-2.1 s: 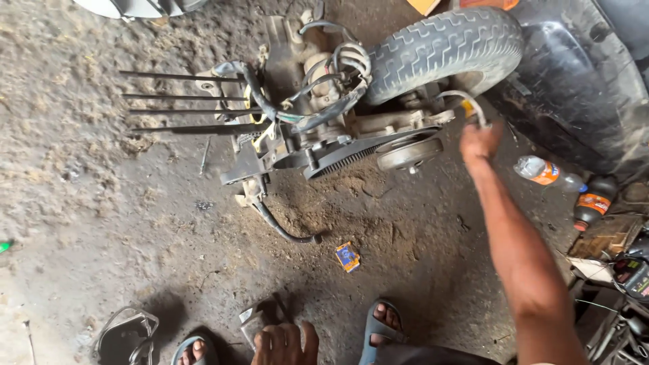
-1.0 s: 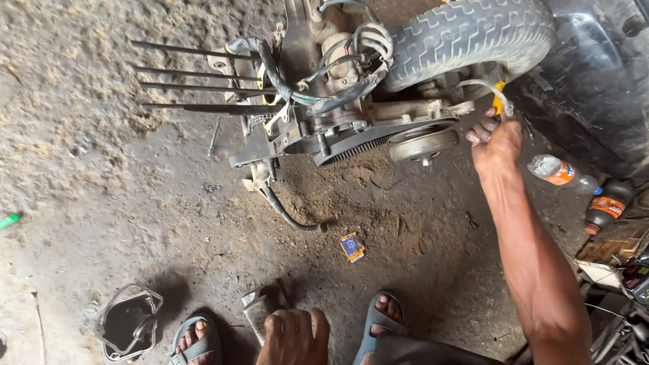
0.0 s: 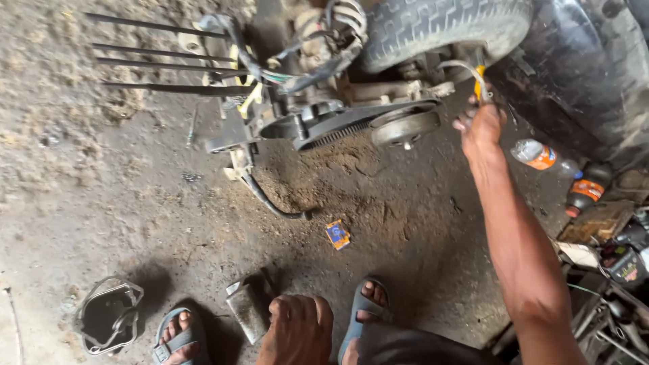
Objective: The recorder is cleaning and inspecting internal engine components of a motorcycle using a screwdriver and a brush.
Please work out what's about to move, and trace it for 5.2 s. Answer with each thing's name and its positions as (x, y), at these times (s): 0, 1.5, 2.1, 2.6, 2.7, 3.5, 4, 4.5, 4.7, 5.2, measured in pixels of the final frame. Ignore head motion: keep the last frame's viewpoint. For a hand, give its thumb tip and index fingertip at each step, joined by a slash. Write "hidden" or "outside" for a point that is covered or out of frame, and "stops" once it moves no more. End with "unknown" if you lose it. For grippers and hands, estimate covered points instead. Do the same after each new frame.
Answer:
yellow-handled paintbrush: (480, 83) hidden (477, 65) (476, 64) (475, 64) (611, 66) (465, 108) (460, 89) (477, 67) (458, 74)
left hand: (326, 326)/(311, 297) (315, 312)/(308, 288) (335, 314)/(317, 286) (321, 308)/(315, 279) (323, 312)/(317, 281) (344, 359)/(344, 329) outside/(338, 343) outside/(331, 349) outside/(329, 352) outside/(323, 346)
right hand: (487, 87)/(475, 96) (465, 87)/(447, 80) (485, 71)/(471, 86) (472, 84)/(461, 83) (486, 74)/(479, 81) (607, 93)/(598, 105) (482, 125)/(477, 130) (463, 99)/(485, 94) (471, 74)/(482, 81) (457, 80)/(470, 83)

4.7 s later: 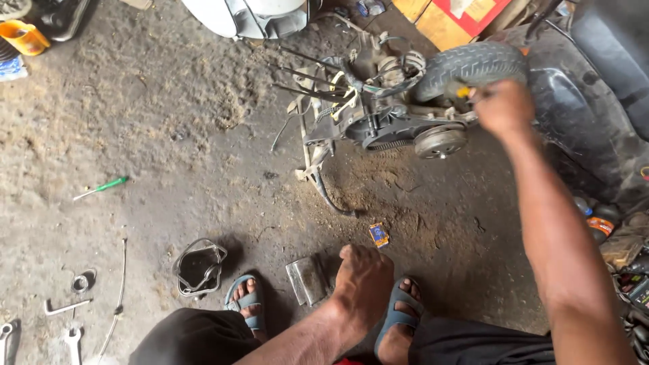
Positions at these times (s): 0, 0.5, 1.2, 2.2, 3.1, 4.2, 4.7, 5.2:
yellow-handled paintbrush: (464, 92) (455, 99) (429, 105) (454, 111) (445, 116) (362, 282) stops
left hand: (374, 296)/(369, 263) (372, 287)/(365, 260) (372, 294)/(366, 266) (374, 290)/(369, 260) (371, 287)/(363, 261) (349, 272)/(344, 253) (383, 287)/(372, 283) (384, 315)/(376, 309)
right hand: (461, 97)/(469, 104) (453, 103)/(462, 107) (437, 103)/(445, 110) (427, 139)/(422, 147) (437, 137)/(433, 147) (380, 325)/(389, 315) (428, 311)/(413, 278) (426, 308)/(407, 280)

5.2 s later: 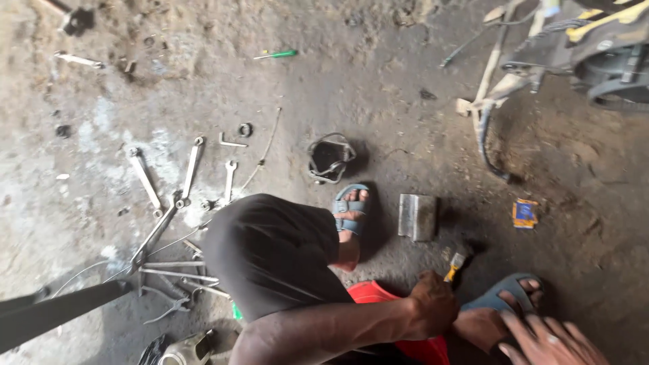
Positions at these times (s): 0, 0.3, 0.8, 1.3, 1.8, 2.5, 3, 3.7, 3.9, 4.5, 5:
grey metal valve cover: (331, 158) (331, 158) (331, 158) (331, 158) (331, 158) (327, 151) (372, 135) (610, 216) (527, 239) (516, 252) (526, 259)
black rubber gasket: (332, 156) (332, 156) (332, 156) (332, 156) (332, 156) (328, 148) (376, 134) (625, 225) (532, 246) (523, 257) outside
left hand: (445, 314)/(441, 302) (448, 313)/(445, 299) (441, 307)/(438, 293) (444, 310)/(439, 297) (443, 278)/(441, 268) (341, 165)/(335, 161) (379, 141)/(373, 136) outside (573, 269)/(552, 173) (499, 203)/(541, 220) (512, 215)/(542, 192)
right hand: (505, 348)/(504, 303) (528, 335)/(531, 302) (520, 330)/(523, 295) (518, 325)/(522, 291) (517, 326)/(519, 291) (515, 327)/(511, 283) (512, 275)/(527, 242) outside outside outside outside

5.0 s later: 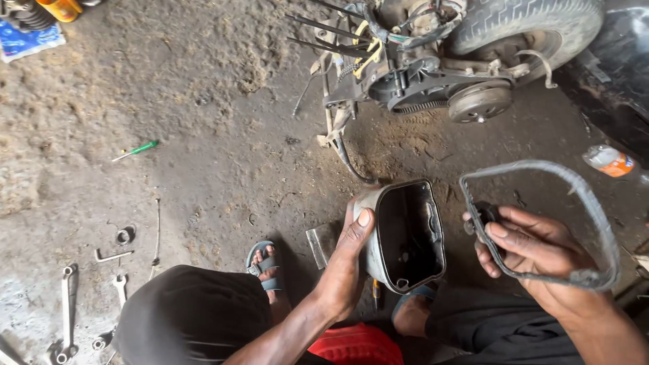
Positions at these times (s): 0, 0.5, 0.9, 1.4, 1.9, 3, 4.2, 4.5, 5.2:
grey metal valve cover: (403, 236) (409, 241) (416, 239) (418, 238) (413, 240) (437, 257) (432, 284) (430, 289) (454, 266)
black rubber gasket: (537, 225) (543, 221) (492, 248) (463, 240) (444, 242) (443, 257) (436, 286) (441, 299) (463, 289)
left hand: (360, 212)/(377, 190) (373, 219)/(384, 189) (389, 223)/(393, 188) (397, 226)/(399, 188) (400, 234)/(400, 187) (409, 256)/(416, 205) (404, 252)/(434, 238) (429, 282)/(428, 223) (444, 336)/(426, 244)
right hand: (500, 234)/(481, 216) (505, 228)/(486, 218) (491, 239)/(485, 228) (489, 239)/(498, 221) (476, 242)/(485, 226) (487, 207)/(473, 195) (455, 224)/(458, 234) (460, 240)/(428, 229) (538, 243)/(500, 233)

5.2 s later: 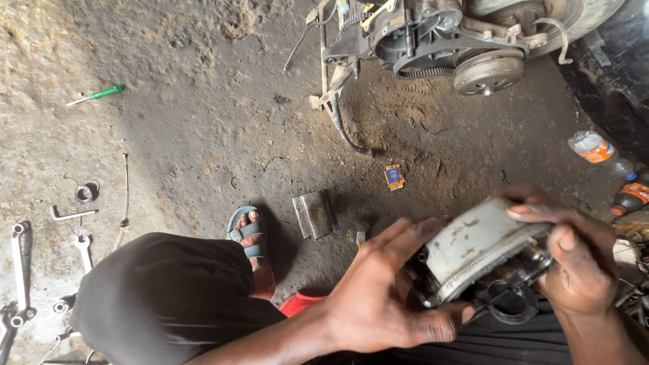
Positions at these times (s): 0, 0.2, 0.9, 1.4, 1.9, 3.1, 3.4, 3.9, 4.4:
grey metal valve cover: (485, 255) (488, 258) (484, 232) (467, 214) (459, 202) (453, 217) (456, 203) (445, 203) (458, 230)
black rubber gasket: (494, 280) (498, 283) (488, 234) (470, 215) (461, 204) (453, 219) (455, 205) (445, 204) (458, 234)
left hand: (466, 328)/(444, 230) (463, 324)/(441, 223) (455, 262)/(425, 187) (434, 239)/(406, 187) (422, 225)/(385, 183) (397, 193)/(413, 179) (392, 182)/(407, 190) (387, 181)/(403, 191) (417, 207)/(416, 183)
right hand: (558, 233)/(513, 221) (570, 246)/(518, 229) (538, 186)/(500, 181) (524, 189)/(492, 188) (503, 244)/(475, 176) (513, 223)/(485, 181) (544, 243)/(485, 176) (516, 249)/(472, 180) (509, 203)/(482, 183)

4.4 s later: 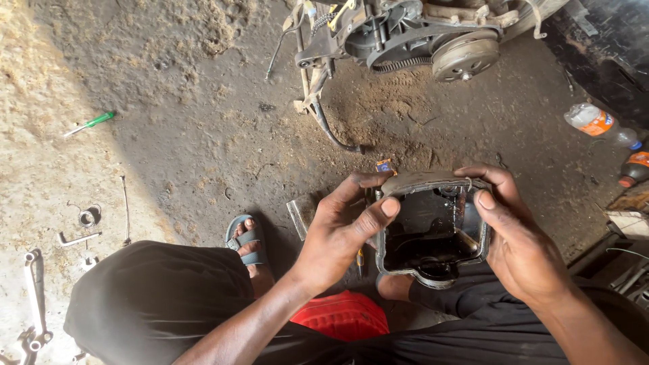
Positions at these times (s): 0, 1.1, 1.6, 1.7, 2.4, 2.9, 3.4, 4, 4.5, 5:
yellow-handled paintbrush: (360, 260) (360, 260) (360, 260) (360, 260) (360, 260) (360, 260) (360, 260) (376, 232) (385, 217) (366, 192)
grey metal valve cover: (433, 227) (432, 249) (437, 260) (433, 256) (468, 169) (516, 218) (506, 211) stops
black rubber gasket: (433, 231) (434, 276) (440, 289) (436, 284) (471, 165) (520, 215) (507, 210) stops
left hand: (390, 206)/(393, 181) (425, 300)/(405, 221) (431, 319)/(414, 230) (431, 313)/(412, 226) (370, 190)/(371, 183) (362, 194)/(365, 192) (372, 196)/(374, 191) (385, 203)/(387, 196) (382, 211)/(380, 207) (367, 205)/(368, 201)
right hand: (488, 194)/(461, 175) (481, 276)/(470, 237) (494, 296)/(486, 251) (496, 291)/(486, 245) (496, 160)/(490, 164) (535, 230)/(527, 230) (487, 203)/(493, 199) (360, 233)/(374, 216) (380, 222)/(391, 215) (357, 195)/(350, 189)

